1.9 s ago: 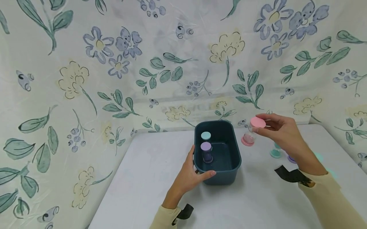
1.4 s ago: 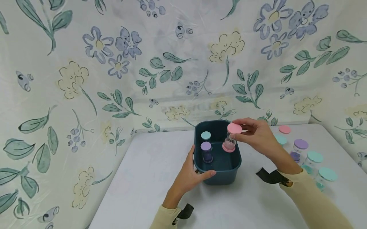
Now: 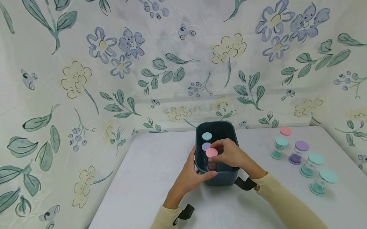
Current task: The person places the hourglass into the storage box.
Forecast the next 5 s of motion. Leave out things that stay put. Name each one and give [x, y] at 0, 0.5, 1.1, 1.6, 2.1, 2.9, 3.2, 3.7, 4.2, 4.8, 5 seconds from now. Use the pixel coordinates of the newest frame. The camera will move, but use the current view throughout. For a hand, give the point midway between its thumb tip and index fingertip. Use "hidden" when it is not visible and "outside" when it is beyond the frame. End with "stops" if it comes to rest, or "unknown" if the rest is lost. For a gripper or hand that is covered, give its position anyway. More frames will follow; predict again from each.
right hand: [200, 153] [197, 158] [197, 160] [196, 161] [202, 153] [248, 135] [261, 135] [270, 139] [275, 142] [286, 145] [288, 145]

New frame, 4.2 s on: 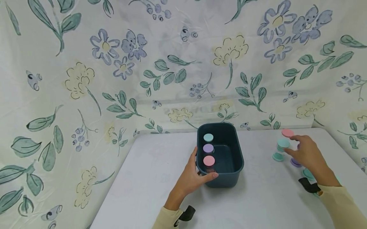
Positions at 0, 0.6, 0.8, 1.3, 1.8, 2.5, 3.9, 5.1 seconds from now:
purple hourglass: [296, 160] [299, 155] [300, 154] [294, 152] [290, 149] [278, 139] [234, 128] [222, 133]
right hand: [277, 144] [288, 147] [290, 146] [284, 145] [281, 140] [271, 128] [228, 118] [216, 127]

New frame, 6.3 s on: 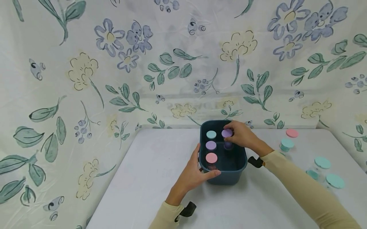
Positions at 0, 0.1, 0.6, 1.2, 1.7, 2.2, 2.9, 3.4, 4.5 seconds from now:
right hand: [214, 133] [214, 134] [212, 134] [212, 134] [212, 134] [212, 133] [230, 121] [266, 122] [276, 143]

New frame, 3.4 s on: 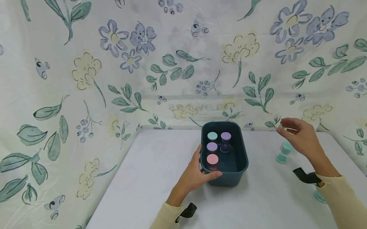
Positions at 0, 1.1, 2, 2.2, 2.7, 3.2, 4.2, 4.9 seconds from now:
mint green hourglass: [284, 153] [286, 152] [284, 150] [280, 145] [271, 137] [258, 132] [236, 134] [230, 145]
right hand: [267, 124] [277, 145] [274, 141] [271, 138] [263, 129] [249, 124] [226, 125] [217, 138]

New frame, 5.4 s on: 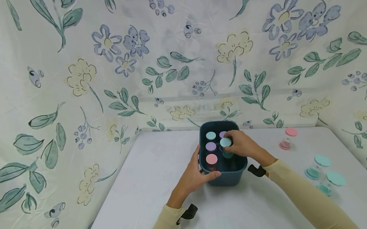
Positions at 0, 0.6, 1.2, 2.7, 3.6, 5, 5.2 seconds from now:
right hand: [214, 143] [213, 147] [213, 148] [233, 120] [281, 118] [280, 133] [278, 133]

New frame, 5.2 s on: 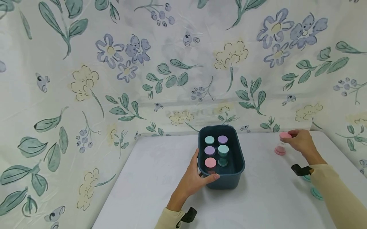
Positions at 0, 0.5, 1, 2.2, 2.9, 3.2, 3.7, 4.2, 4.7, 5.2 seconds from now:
pink hourglass: [283, 144] [277, 139] [268, 135] [242, 138] [230, 152] [227, 156] [226, 162] stops
right hand: [275, 136] [269, 131] [259, 125] [232, 128] [218, 144] [215, 149] [214, 156] [212, 160] stops

